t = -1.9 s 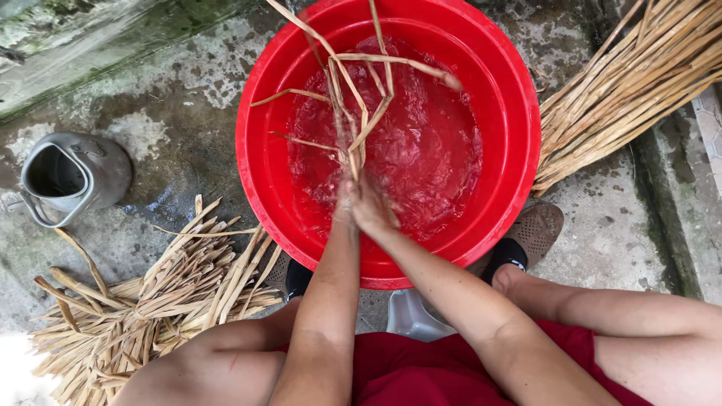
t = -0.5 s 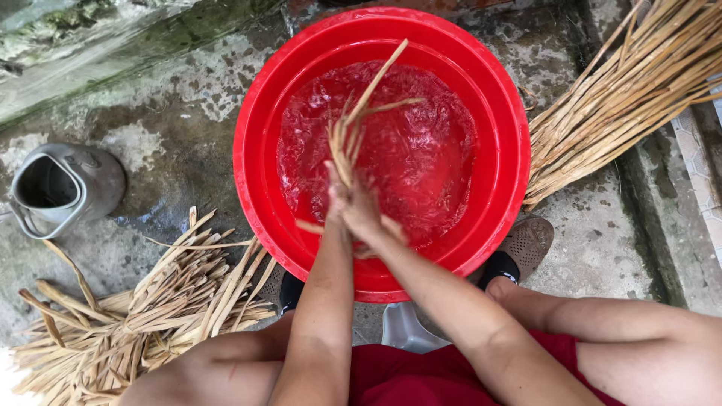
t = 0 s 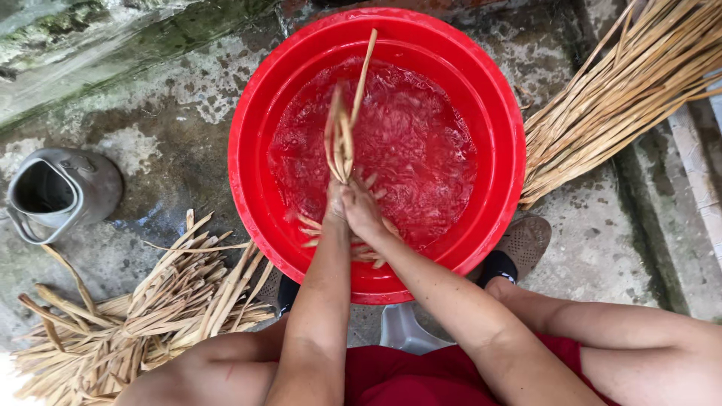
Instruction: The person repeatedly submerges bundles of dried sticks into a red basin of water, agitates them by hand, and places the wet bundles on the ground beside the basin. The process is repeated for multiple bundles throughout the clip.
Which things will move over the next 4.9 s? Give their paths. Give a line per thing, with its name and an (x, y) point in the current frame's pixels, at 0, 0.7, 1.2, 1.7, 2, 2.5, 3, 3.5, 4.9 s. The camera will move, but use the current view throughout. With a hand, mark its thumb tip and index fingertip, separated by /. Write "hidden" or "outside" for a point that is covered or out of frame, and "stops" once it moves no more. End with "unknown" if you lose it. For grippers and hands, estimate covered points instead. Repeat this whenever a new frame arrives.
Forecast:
bundle of dried stalks: (342, 164) (375, 227) (379, 222) (395, 223) (352, 222) (363, 131) (370, 131) (343, 136) (342, 142)
left hand: (346, 159)/(367, 156) (401, 206)/(402, 194) (387, 169)/(393, 163) (400, 183)/(409, 180) (368, 167)/(384, 164) (335, 140)/(315, 139) (382, 171)/(390, 163) (346, 171)/(349, 175) (372, 191)/(363, 194)
right hand: (345, 174)/(339, 174) (376, 168)/(377, 151) (381, 154)/(391, 136) (399, 155)/(404, 158) (348, 177)/(342, 172) (442, 132)/(436, 141) (387, 156)/(378, 163) (382, 175)/(387, 172) (384, 218)/(382, 207)

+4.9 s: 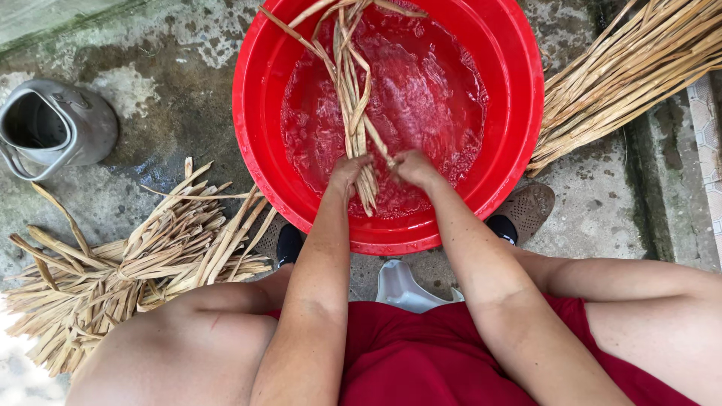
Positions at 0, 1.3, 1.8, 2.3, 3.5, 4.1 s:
bundle of dried stalks: (350, 96) (365, 109) outside outside hidden hidden
bundle of dried stalks: (231, 237) (231, 237) (231, 237) (231, 237) (231, 237) (217, 243)
left hand: (377, 150)/(367, 155) (362, 124)/(362, 118) (300, 89)/(312, 90) (312, 100)/(319, 98) (7, 127)/outside (233, 222)/(209, 194)
right hand: (387, 178)/(386, 168) (410, 188)/(405, 184) outside outside (485, 70)/(497, 44) (393, 159)/(389, 146)

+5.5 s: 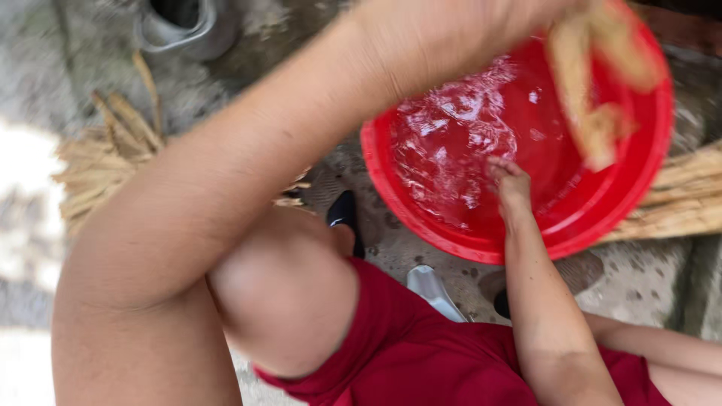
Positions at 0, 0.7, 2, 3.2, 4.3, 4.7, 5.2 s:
bundle of dried stalks: (587, 73) (457, 89) (453, 101) (465, 118) (560, 144) (522, 127) (470, 104)
left hand: (509, 54)/(531, 36) (452, 144)/(443, 151) (462, 147)/(460, 149) (486, 213)/(475, 210) (492, 165)/(489, 157) (455, 202)/(445, 200) (463, 110)/(476, 127)
right hand: (492, 162)/(489, 153) (456, 157)/(459, 146) (468, 173)/(460, 173) (458, 169)/(464, 170) (583, 128)/(557, 124) (459, 150)/(464, 147) (448, 120)/(449, 107)

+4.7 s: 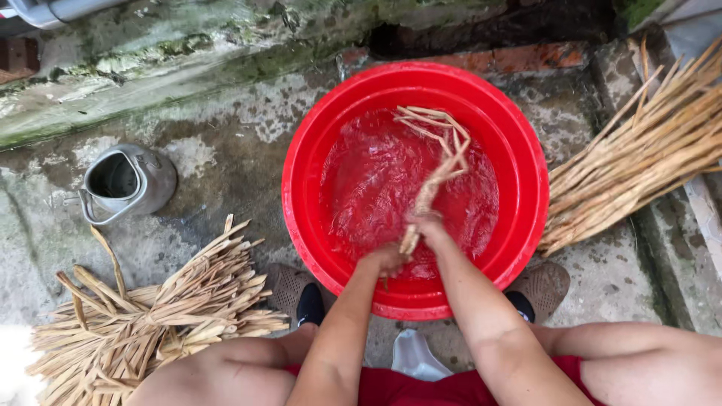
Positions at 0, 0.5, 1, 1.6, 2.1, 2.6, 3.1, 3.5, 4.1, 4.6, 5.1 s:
bundle of dried stalks: (438, 178) (375, 184) (382, 185) (422, 196) (366, 218) (386, 216) (421, 244) (403, 263) (395, 243) (370, 180) (397, 163)
left hand: (414, 257)/(407, 257) (384, 181)/(404, 188) (379, 186)/(392, 187) (448, 274)/(445, 272) (383, 190)/(391, 204) (392, 192)/(411, 201) (437, 246)/(433, 252) (390, 198)/(393, 204) (401, 183)/(410, 200) (370, 187)/(353, 195) (396, 188)/(413, 190)
right hand: (400, 210)/(405, 205) (370, 198)/(367, 186) (381, 195)/(381, 181) (416, 205)/(423, 201) (365, 202)/(370, 185) (381, 201)/(390, 187) (424, 193)/(426, 195) (407, 189)/(416, 168) (411, 181)/(404, 182) (412, 196)/(406, 199) (411, 185)/(408, 186)

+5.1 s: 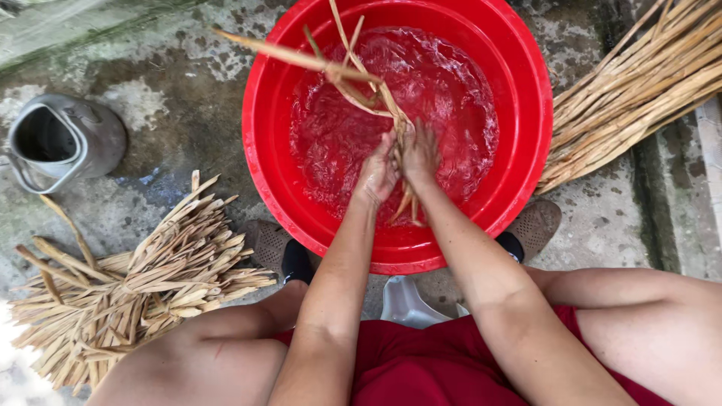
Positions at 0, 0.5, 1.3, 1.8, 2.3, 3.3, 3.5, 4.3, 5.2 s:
bundle of dried stalks: (378, 96) (404, 112) (382, 114) (381, 96) (378, 102) (385, 119) (386, 114) (419, 98) (404, 106)
left hand: (378, 127)/(398, 128) (346, 116)/(336, 111) (362, 166)/(362, 175) (343, 117)/(351, 111) (353, 99)/(350, 79) (402, 172)/(404, 170) (396, 168)/(397, 171) (434, 187)/(424, 202) (408, 182)/(403, 193)
right hand: (394, 122)/(392, 124) (445, 120)/(444, 114) (407, 148)/(405, 142) (432, 134)/(434, 130) (379, 134)/(371, 131) (396, 141)/(389, 151) (413, 140)/(399, 151) (424, 127)/(416, 128) (403, 122)/(395, 125)

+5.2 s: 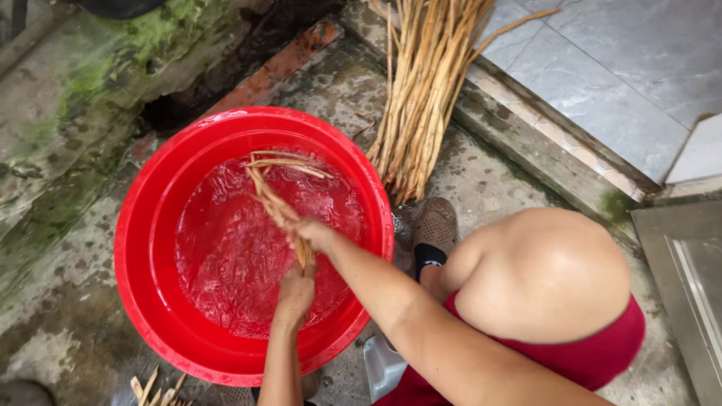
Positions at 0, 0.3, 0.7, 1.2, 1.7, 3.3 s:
bundle of dried stalks: (274, 205) (256, 203) (274, 203) (259, 201) (256, 201) (437, 43)
left hand: (311, 262)/(316, 271) (255, 258)/(258, 258) (319, 268)/(320, 269) (249, 248)/(256, 239) (273, 242)/(284, 234) (231, 244)/(236, 235)
right hand: (281, 217)/(278, 222) (316, 167)/(312, 177) (281, 272)/(282, 261) (302, 179)/(323, 176) (269, 262)/(271, 258) (439, 57)/(435, 63)

